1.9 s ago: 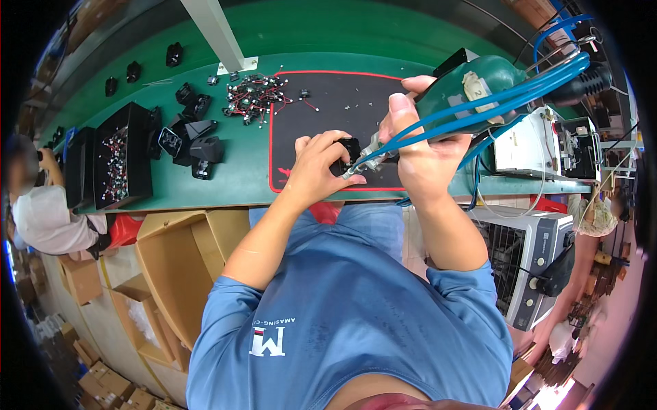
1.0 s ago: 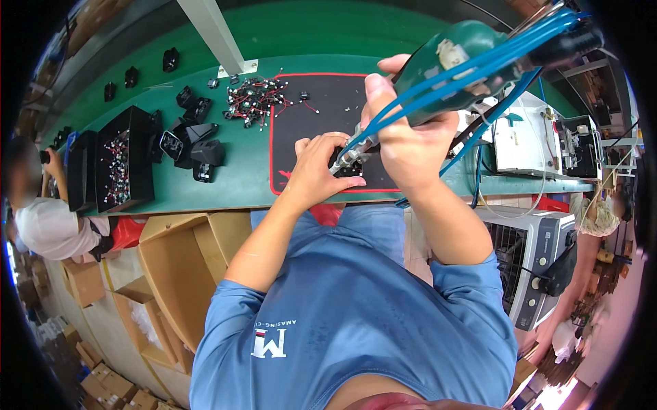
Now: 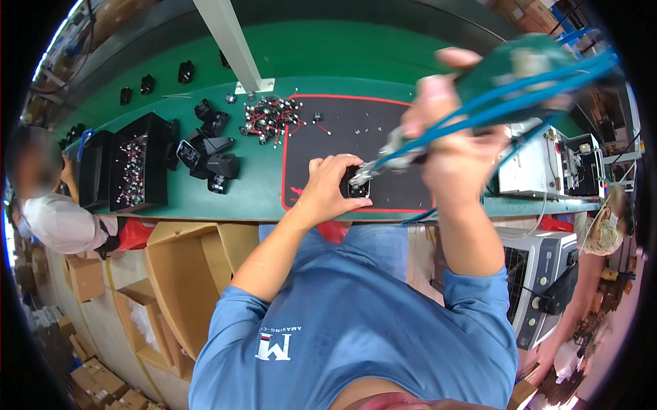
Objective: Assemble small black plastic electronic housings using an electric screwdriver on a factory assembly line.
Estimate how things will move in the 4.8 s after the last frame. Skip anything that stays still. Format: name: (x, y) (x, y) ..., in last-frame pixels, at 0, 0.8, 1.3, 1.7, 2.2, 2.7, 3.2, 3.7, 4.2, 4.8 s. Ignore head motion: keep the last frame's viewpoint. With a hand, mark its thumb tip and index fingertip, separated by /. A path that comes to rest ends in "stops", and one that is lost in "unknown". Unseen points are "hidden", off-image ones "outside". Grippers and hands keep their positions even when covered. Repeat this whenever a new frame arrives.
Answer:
green electric screwdriver: (503, 87) (500, 55) (500, 55) (500, 55) (500, 55) (500, 55) (500, 55) (500, 55) (500, 55) (498, 61)
black plastic housing: (355, 181) (275, 54) stops
black plastic housing: (217, 122) hidden hidden (215, 113) (346, 189) (351, 188) (356, 185) (357, 187) (353, 188) (357, 179)
small wired circuit board: (317, 118) (317, 118) (332, 132) (367, 180) (368, 187) (361, 189) (361, 189) hidden hidden hidden
left hand: (366, 205)/(358, 161) (286, 80)/(290, 55) (225, 122)/(216, 114) (228, 119)/(218, 111) (340, 207)/(342, 192) (354, 205)/(355, 171) (359, 204)/(368, 164) (361, 206)/(373, 167) (361, 207)/(371, 159) (362, 202)/(359, 159)
right hand: (435, 83)/(445, 53) (338, 179)/(336, 156) (338, 137)/(334, 128) (370, 184)/(370, 173) (372, 193)/(370, 182) (369, 193)/(369, 188) (366, 195)/(367, 189) (366, 194)/(366, 190) (362, 197)/(363, 193) (483, 34)/(488, 24)

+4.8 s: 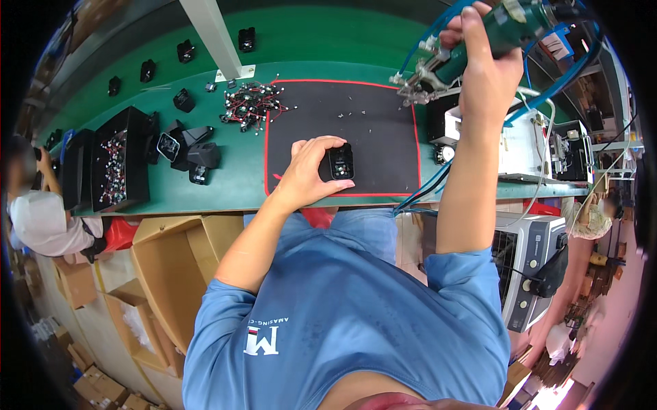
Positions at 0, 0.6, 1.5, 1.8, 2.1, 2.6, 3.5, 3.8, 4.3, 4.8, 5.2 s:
green electric screwdriver: (488, 39) (448, 113) (442, 113) (493, 104) (436, 99) (423, 101) (521, 119) (505, 23) stops
black plastic housing: (341, 161) (338, 164) (339, 163) (342, 168) (340, 171) (338, 172) (295, 34) (263, 41) stops
black plastic housing: (184, 100) (184, 100) (184, 100) (184, 100) (184, 100) (184, 100) (184, 100) (184, 100) (191, 102) (172, 131) (238, 187)
left hand: (347, 185)/(342, 141) (352, 191)/(337, 173) (351, 192)/(336, 173) (350, 194)/(343, 161) (350, 195)/(344, 155) (349, 196)/(345, 154) (302, 53)/(298, 25) (275, 69)/(284, 45) (177, 114)/(201, 85) (193, 131)/(183, 111) (236, 178)/(247, 156)
right hand: (471, 13)/(476, 4) (497, 159)/(404, 83) (483, 160)/(393, 97) (576, 183)/(455, 52) (497, 156)/(382, 77) (484, 154)/(379, 80) (512, 133)/(485, 83) (450, 195)/(497, 167) (286, 95)/(281, 83) (258, 96)/(253, 94) (286, 112)/(279, 101)

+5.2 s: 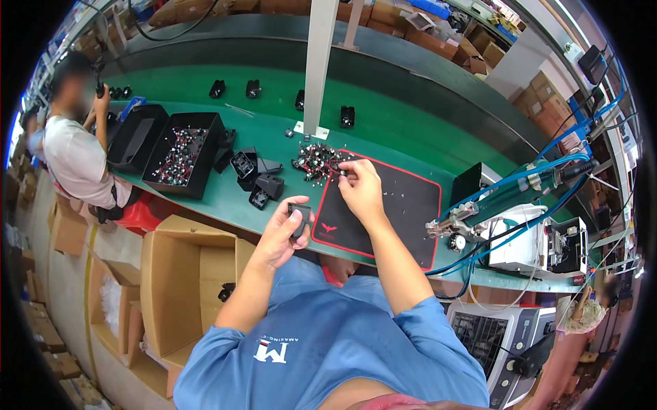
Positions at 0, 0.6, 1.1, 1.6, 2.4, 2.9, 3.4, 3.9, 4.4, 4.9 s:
green electric screwdriver: (513, 195) (513, 195) (513, 195) (513, 195) (513, 195) (513, 195) (507, 187) (481, 210) (479, 206) (474, 201)
black plastic housing: (298, 219) (333, 237) (383, 218) (381, 232) (385, 235) (382, 236) stops
small wired circuit board: (344, 173) (387, 229) (397, 252) (382, 241) (382, 237) (382, 236) hidden hidden hidden hidden
left hand: (294, 213)/(306, 200) (342, 255)/(342, 223) (385, 243)/(386, 203) (376, 255)/(390, 215) (377, 255)/(396, 221) (374, 255)/(392, 221) (380, 260)/(383, 234) (383, 262)/(378, 244) (382, 261)/(378, 242) (382, 263)/(387, 229)
right hand: (344, 177)/(341, 167) (380, 231)/(383, 223) (394, 253)/(400, 247) (384, 248)/(387, 241) (383, 246)/(386, 238) (387, 247)/(390, 237) (512, 187)/(488, 159) (489, 236)/(448, 187) (504, 235)/(454, 182) (493, 227)/(439, 179)

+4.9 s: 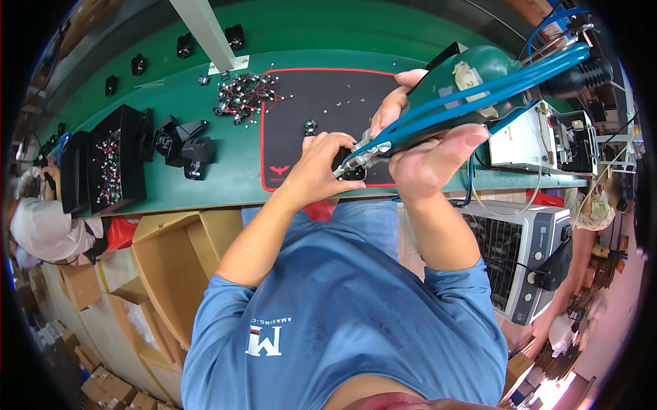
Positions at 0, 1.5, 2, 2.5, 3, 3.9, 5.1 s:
green electric screwdriver: (457, 94) (488, 94) (504, 49) stops
black plastic housing: (348, 165) (297, 26) (251, 30) stops
black plastic housing: (199, 150) (199, 150) (199, 150) (195, 152) (198, 145) (307, 162) (322, 158)
small wired circuit board: (310, 128) (310, 128) (307, 130) (304, 128) (302, 128) (343, 162) (327, 164)
left hand: (359, 188)/(352, 148) (292, 21)/(296, 29) (259, 62)/(256, 46) (211, 160)/(204, 133) (224, 152)/(208, 118) (324, 184)/(307, 133) (335, 178)/(326, 130)
right hand: (496, 143)/(395, 73) (515, 132)/(509, 89) (324, 143)/(314, 133) (308, 129)/(305, 123) (309, 129)/(310, 122) (355, 165)/(355, 156) (337, 173)/(339, 165)

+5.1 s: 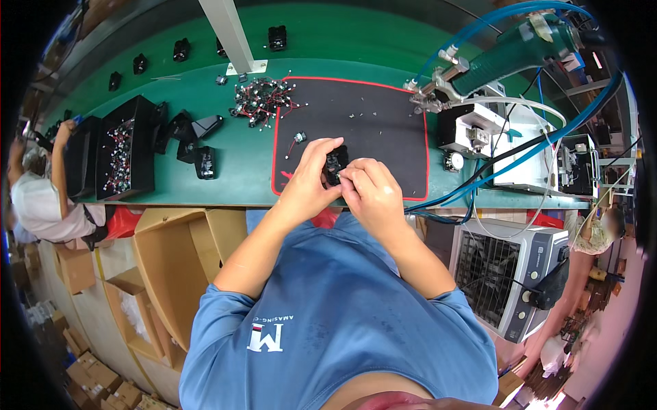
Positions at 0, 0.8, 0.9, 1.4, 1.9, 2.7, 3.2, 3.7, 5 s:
green electric screwdriver: (503, 56) (503, 56) (503, 56) (503, 56) (489, 40) (468, 116) (516, 61) stops
black plastic housing: (335, 166) (344, 162) (346, 160) (346, 162) (348, 159) (348, 161) (350, 158) (350, 166) (349, 159)
small wired circuit board: (339, 172) (343, 163) (345, 162) (348, 163) hidden hidden hidden hidden (376, 172)
left hand: (344, 187)/(340, 140) (349, 178)/(352, 136) (351, 176)/(355, 136) (350, 177)/(357, 140) (356, 183)/(348, 156) (359, 187)/(348, 168) (357, 181)/(351, 142) (351, 182)/(363, 148) (356, 182)/(355, 162)
right hand: (347, 182)/(349, 175) (351, 174)/(353, 167) (352, 171)/(355, 165) (353, 174)/(353, 166) (501, 24)/(512, 22) (489, 156)/(417, 84) (512, 180)/(536, 114) (357, 176)/(356, 167) (376, 177)/(376, 170)

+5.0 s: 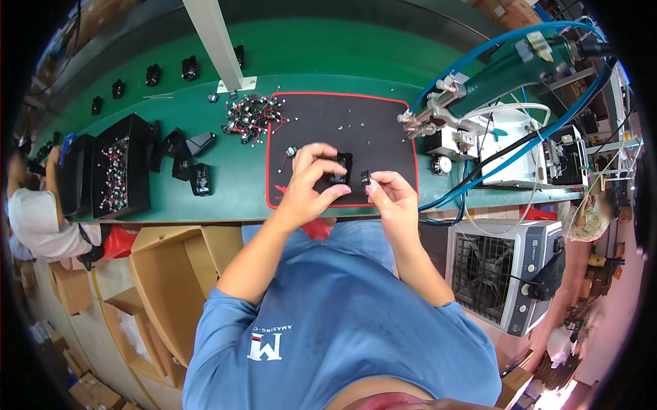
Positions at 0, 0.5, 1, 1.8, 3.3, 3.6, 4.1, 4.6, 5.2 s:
green electric screwdriver: (503, 74) (503, 74) (503, 74) (503, 74) (503, 74) (503, 74) (503, 74) (503, 74) (484, 88)
small wired circuit board: (366, 179) (353, 184) (351, 182) (353, 185) (350, 182) (344, 175) hidden hidden hidden
left hand: (348, 191)/(346, 172) (344, 190)/(340, 181) (345, 189)/(339, 184) (108, 38)/(108, 48) (330, 210)/(324, 163) (340, 193)/(344, 148) (341, 196)/(352, 153) (346, 196)/(349, 156) (346, 198)/(341, 178)
right hand: (367, 185)/(367, 178) (356, 185)/(358, 178) (355, 186)/(358, 180) (352, 189)/(353, 188) (356, 185)/(357, 180) (349, 180)/(351, 175) (346, 184)/(348, 181) (376, 190)/(385, 175) (436, 90)/(447, 53)

